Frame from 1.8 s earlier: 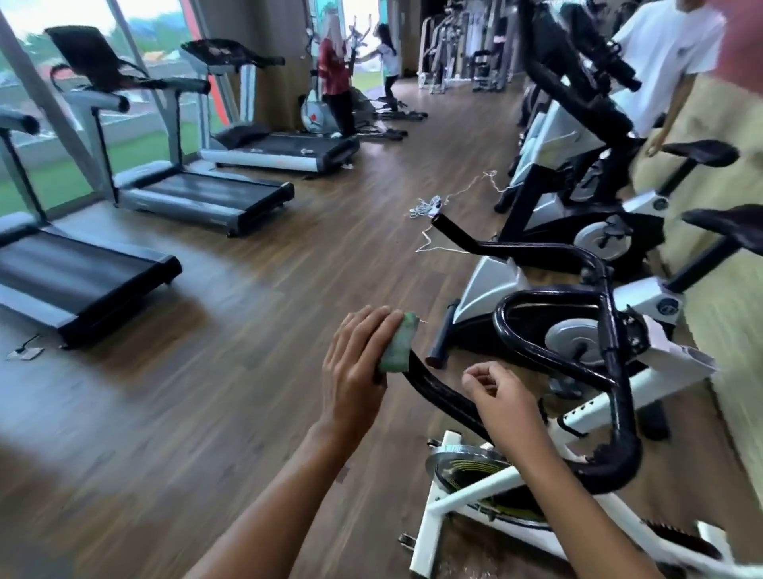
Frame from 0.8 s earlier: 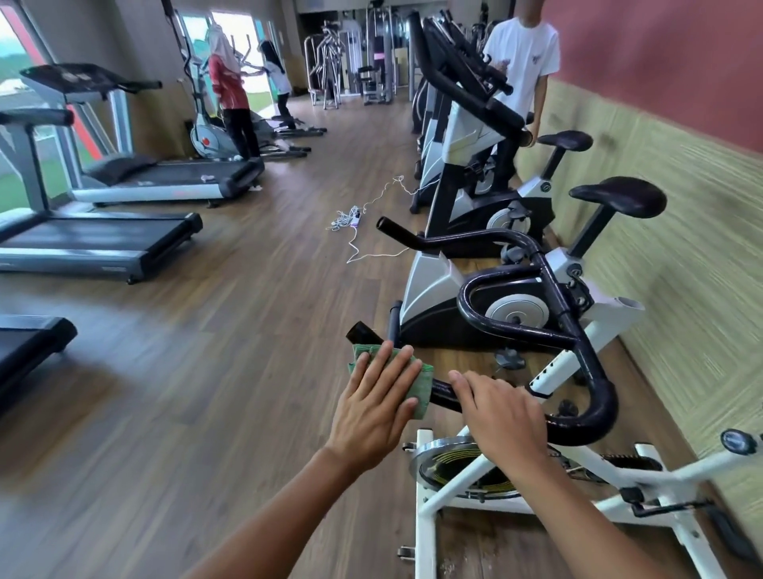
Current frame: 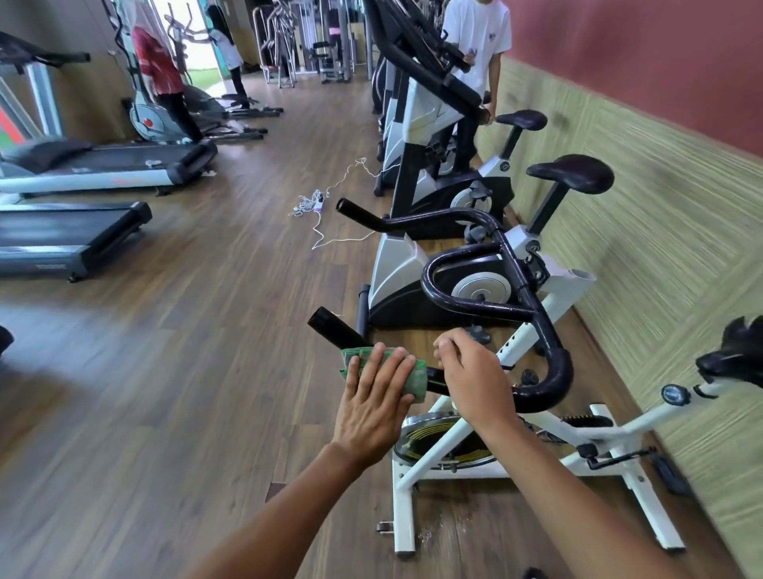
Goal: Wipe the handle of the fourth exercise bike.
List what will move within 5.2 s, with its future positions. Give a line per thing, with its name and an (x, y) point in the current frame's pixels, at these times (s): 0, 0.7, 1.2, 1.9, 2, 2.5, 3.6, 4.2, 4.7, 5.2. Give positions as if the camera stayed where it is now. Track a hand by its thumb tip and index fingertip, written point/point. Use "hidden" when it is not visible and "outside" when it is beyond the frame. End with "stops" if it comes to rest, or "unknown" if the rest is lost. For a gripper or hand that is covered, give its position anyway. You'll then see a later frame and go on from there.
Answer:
green cleaning cloth: (385, 372) (446, 388) (522, 397) (553, 388) (556, 389) (578, 372) (540, 323) (532, 306) (526, 301) (537, 313)
left hand: (404, 386)/(404, 351) (477, 405)/(472, 369) (553, 408)/(545, 373) (582, 405)/(561, 354) (582, 402)/(563, 353) (583, 354)/(549, 348) (459, 292)/(448, 290) (426, 290)/(434, 283) stops
right hand: (447, 338)/(435, 349) (546, 327)/(545, 319) (544, 333)/(552, 323) (586, 363)/(557, 368) (592, 372)/(557, 376) (591, 358)/(584, 341) (535, 330)/(542, 295) (530, 310)/(528, 285) (530, 301)/(523, 282) (534, 317)/(532, 290)

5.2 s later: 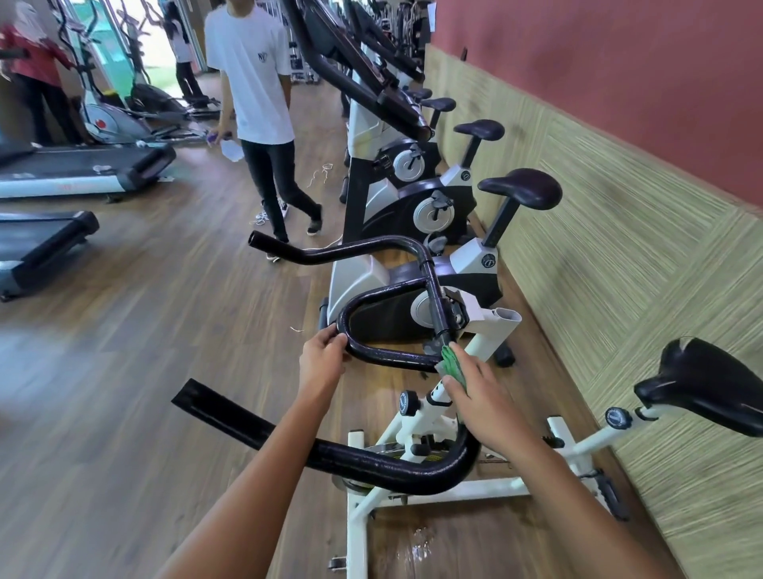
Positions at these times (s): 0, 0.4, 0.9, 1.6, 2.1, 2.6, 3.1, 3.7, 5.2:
green cleaning cloth: (452, 365) (428, 335) (385, 355) (335, 327) (378, 293) (340, 309) (348, 309) (357, 310) (417, 352)
left hand: (340, 340)/(347, 328) (341, 338)/(347, 323) (337, 331)/(352, 333) (297, 328)/(314, 332) (321, 322)/(329, 340) (327, 315)/(339, 326) (332, 315)/(343, 322) (353, 303)/(347, 302) (432, 367)/(427, 325)
right hand: (447, 372)/(449, 339) (428, 347)/(433, 302) (391, 379)/(379, 343) (329, 330)/(322, 313) (380, 281)/(386, 285) (331, 304)/(336, 303) (371, 281)/(377, 287) (371, 298)/(368, 275) (431, 369)/(441, 348)

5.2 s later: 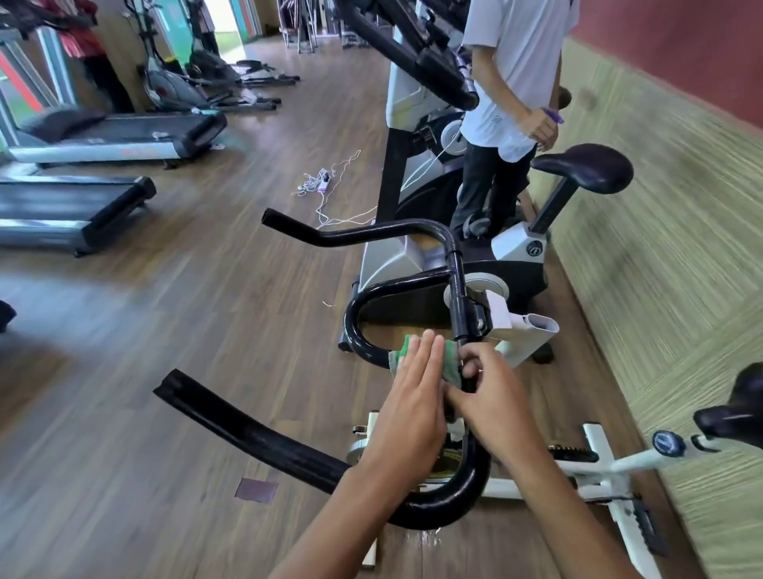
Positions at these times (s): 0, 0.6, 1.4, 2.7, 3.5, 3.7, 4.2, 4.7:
green cleaning cloth: (426, 361) (430, 395) (400, 340) (417, 296) hidden hidden hidden (475, 291)
left hand: (441, 380)/(440, 331) (449, 375)/(448, 341) (409, 356)/(402, 306) (441, 257)/(426, 280) (487, 261)/(484, 269) (483, 283)/(473, 297) (482, 266)/(470, 282) (471, 281)/(477, 284)
right hand: (440, 381)/(454, 359) (467, 350)/(454, 350) (476, 335)/(486, 329) (479, 266)/(469, 293) (486, 267)/(476, 291) (502, 266)/(499, 271) stops

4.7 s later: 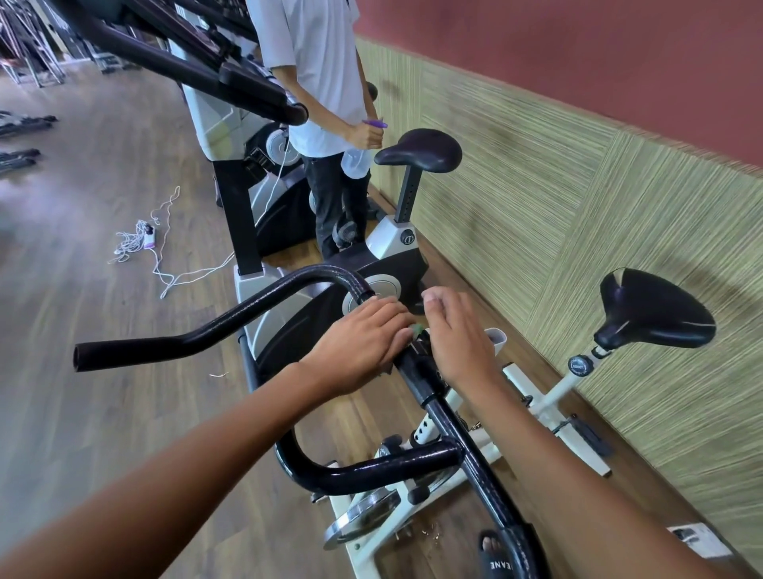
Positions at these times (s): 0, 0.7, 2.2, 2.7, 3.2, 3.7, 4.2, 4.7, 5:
green cleaning cloth: (411, 332) (392, 313) (402, 373) (373, 331) (379, 295) (369, 263) (379, 298) (389, 339) (381, 331)
left hand: (406, 325)/(407, 321) (397, 313)/(392, 292) (426, 376)/(413, 345) (351, 319)/(345, 297) (392, 291)/(364, 272) (378, 272)/(360, 245) (387, 270)/(377, 287) (415, 302)/(396, 325) (414, 315)/(400, 332)
right hand: (434, 297)/(421, 301) (433, 293)/(420, 303) (430, 295)/(412, 302) (429, 296)/(412, 306) (429, 294)/(413, 307) (425, 292)/(412, 317) (424, 293)/(412, 323) (433, 289)/(429, 306) (435, 293)/(426, 302)

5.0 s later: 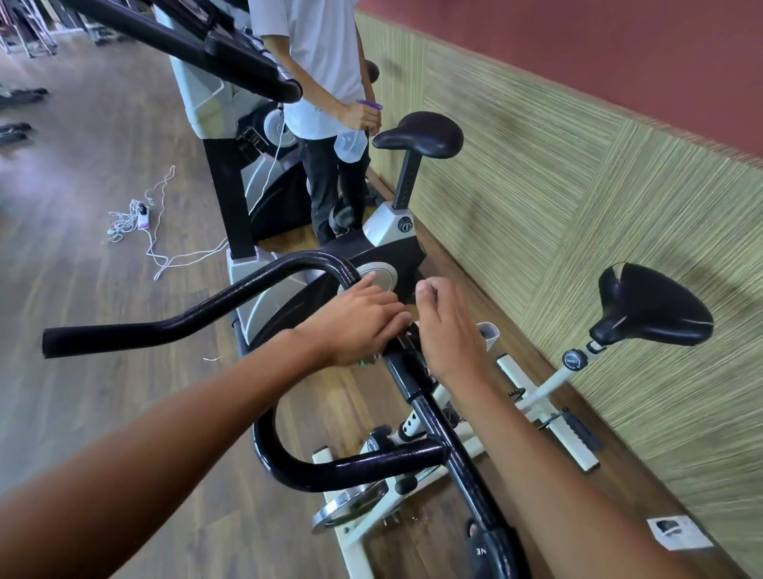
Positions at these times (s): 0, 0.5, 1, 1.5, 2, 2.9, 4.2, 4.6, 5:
green cleaning cloth: (369, 322) (353, 308) (358, 326) (336, 333) (322, 354) (383, 448) (263, 295) outside outside
left hand: (404, 307)/(390, 323) (362, 313)/(348, 284) (352, 351)/(368, 310) (358, 292)/(361, 324) (343, 307)/(335, 343) (340, 465)/(361, 442) (269, 279)/(263, 304) outside outside
right hand: (426, 285)/(417, 294) (426, 283)/(413, 288) (422, 282)/(409, 293) (420, 284)/(409, 303) (415, 286)/(395, 321) (403, 298)/(390, 319) (358, 316)/(355, 303) outside outside

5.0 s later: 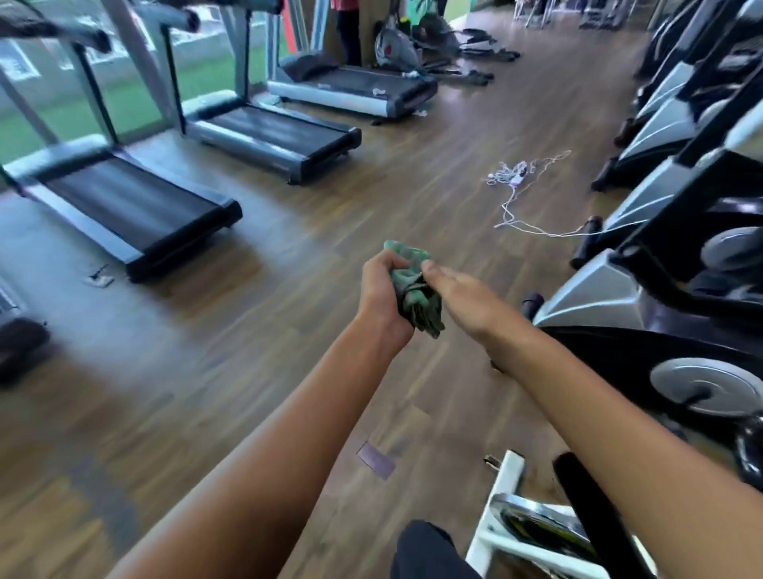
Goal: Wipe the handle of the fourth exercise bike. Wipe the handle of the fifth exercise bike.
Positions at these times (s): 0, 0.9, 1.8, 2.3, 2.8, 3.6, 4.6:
green cleaning cloth: (415, 289) (507, 165) (636, 182) outside (695, 272) (726, 312) outside
left hand: (410, 267)/(424, 261) (504, 155)/(508, 154) (659, 177)/(659, 170) outside outside outside outside
right hand: (421, 254)/(406, 266) (500, 158)/(500, 151) (658, 163)/(714, 158) outside (710, 261)/(742, 279) (751, 286)/outside outside

